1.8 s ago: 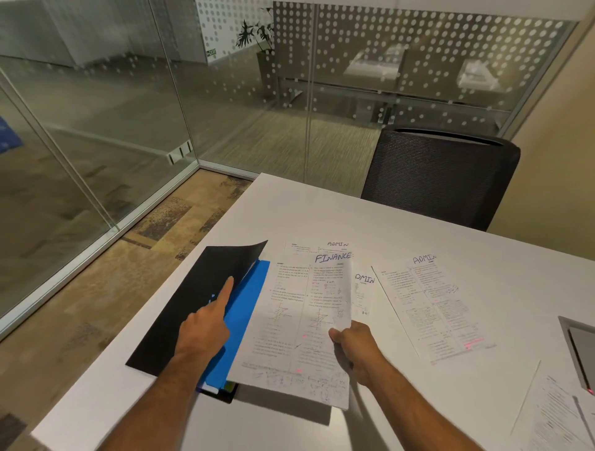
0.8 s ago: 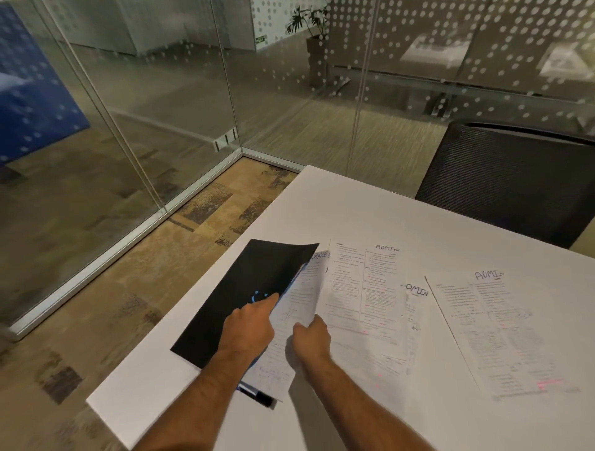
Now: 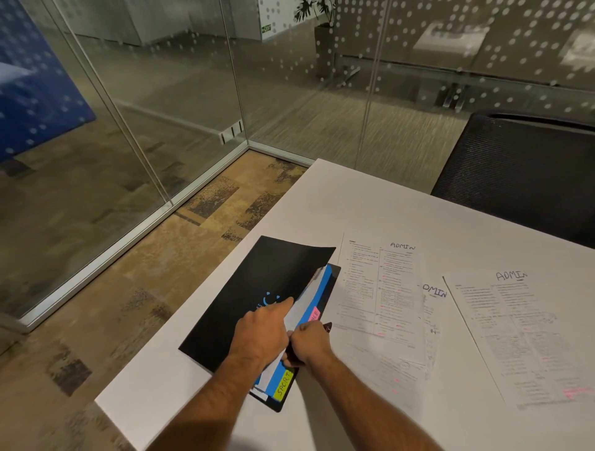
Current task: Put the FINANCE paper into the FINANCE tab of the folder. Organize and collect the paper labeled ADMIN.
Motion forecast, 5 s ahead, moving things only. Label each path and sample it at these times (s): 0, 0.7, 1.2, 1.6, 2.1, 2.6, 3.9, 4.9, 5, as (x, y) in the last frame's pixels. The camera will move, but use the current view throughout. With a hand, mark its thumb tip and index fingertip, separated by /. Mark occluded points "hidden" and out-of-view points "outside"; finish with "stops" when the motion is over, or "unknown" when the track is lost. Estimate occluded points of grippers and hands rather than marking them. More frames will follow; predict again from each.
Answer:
paper labeled ADMIN: (377, 305) (377, 305) (377, 305) (443, 344) (448, 356) (461, 338) (420, 350) (426, 342) (427, 342)
paper labeled ADMIN: (418, 363) (418, 363) (418, 363) (418, 363) (418, 363) (418, 363) (510, 389) hidden hidden
paper labeled ADMIN: (521, 338) (521, 338) (521, 338) (521, 338) (521, 338) (521, 338) (521, 338) (499, 353) (496, 352)
left hand: (291, 323)/(289, 292) (368, 361)/(367, 321) (430, 407)/(420, 362) (418, 366)/(392, 339) (410, 360)/(405, 353) (425, 327)/(423, 318) (395, 336)/(393, 329) (404, 331)/(395, 315) (406, 331)/(395, 315)
right hand: (286, 332)/(293, 336) (370, 361)/(394, 323) (426, 412)/(448, 368) (470, 401)/(494, 392) (485, 401)/(505, 408) (509, 406)/(510, 400) (517, 399)/(509, 389) (511, 420)/(516, 411) (527, 415)/(535, 402)

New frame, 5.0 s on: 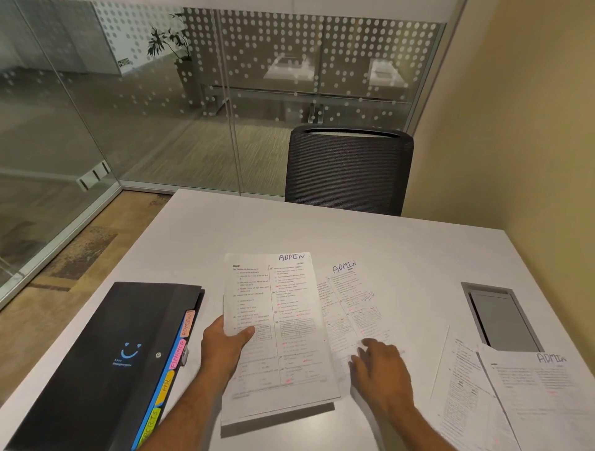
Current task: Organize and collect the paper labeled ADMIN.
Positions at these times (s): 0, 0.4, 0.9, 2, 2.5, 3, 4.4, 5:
paper labeled ADMIN: (276, 330) (275, 334) (278, 335) (314, 321) (321, 332) (304, 329) (316, 333) (318, 333)
paper labeled ADMIN: (544, 402) (544, 402) (544, 402) (560, 427) (494, 401) (411, 364) (393, 332) hidden
paper labeled ADMIN: (467, 398) (467, 398) (467, 398) (476, 417) (418, 402) (375, 439) stops
left hand: (254, 328)/(245, 317) (254, 330)/(244, 319) (257, 331)/(248, 321) (283, 317)/(280, 305) (292, 324)/(287, 313) (274, 321)/(271, 312) (286, 326)/(282, 314) (285, 325)/(279, 311)
right hand: (353, 358)/(361, 345) (378, 363)/(411, 344) (389, 360)/(387, 357) (440, 384)/(463, 382) (388, 404)/(415, 372) (389, 377)/(398, 342) (453, 369)/(448, 361) (378, 365)/(375, 363)

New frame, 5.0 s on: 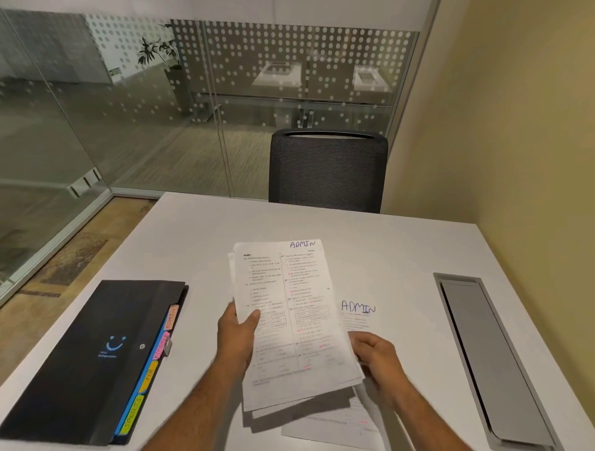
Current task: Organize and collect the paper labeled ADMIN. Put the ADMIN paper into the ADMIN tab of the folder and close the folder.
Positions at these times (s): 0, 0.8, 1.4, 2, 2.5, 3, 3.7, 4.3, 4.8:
black folder with colored tabs: (101, 353) (101, 353) (101, 353) (101, 353) (101, 353) (101, 353) (93, 350) (71, 357) (65, 353)
paper labeled ADMIN: (291, 319) (278, 324) (294, 321) (313, 291) (317, 308) (314, 304) (233, 324) (200, 340) (161, 338)
paper labeled ADMIN: (339, 409) (342, 370) (349, 321) hidden hidden hidden hidden hidden hidden
left hand: (260, 312)/(254, 300) (252, 314)/(246, 304) (261, 313)/(260, 302) (273, 297)/(270, 288) (282, 301)/(274, 290) (280, 310)/(276, 296) (161, 334)/(144, 323) (111, 349)/(119, 340) (114, 348)/(121, 335)
right hand: (346, 347)/(344, 345) (358, 388)/(377, 377) (341, 345)/(334, 336) (350, 320)/(351, 304) (352, 317)/(355, 299) (342, 328)/(346, 308) (269, 343)/(254, 332) (242, 344)/(227, 339) (188, 334)/(182, 333)

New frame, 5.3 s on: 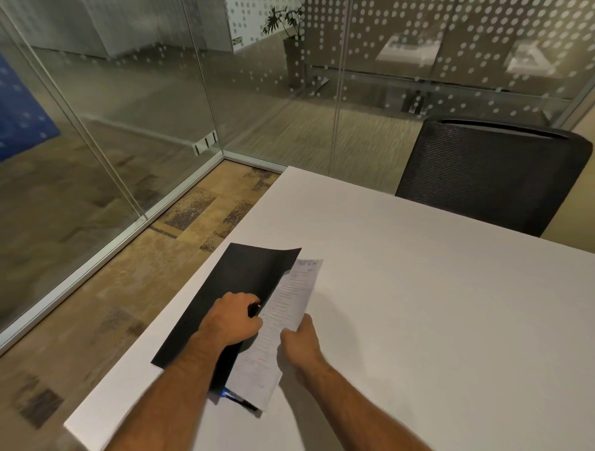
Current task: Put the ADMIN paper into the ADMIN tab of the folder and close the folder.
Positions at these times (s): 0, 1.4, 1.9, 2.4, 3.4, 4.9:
black folder with colored tabs: (228, 314) (233, 313) (236, 316) (282, 328) (472, 407) (483, 410)
left hand: (262, 318)/(259, 300) (260, 307)/(250, 292) (228, 316)/(199, 297) (257, 327)/(235, 303) (400, 381)/(379, 346) (414, 402)/(412, 351)
right hand: (273, 322)/(277, 317) (288, 322)/(296, 336) (304, 328)/(297, 327) (349, 340)/(336, 340) (538, 416)/(526, 420) (476, 439)/(498, 400)

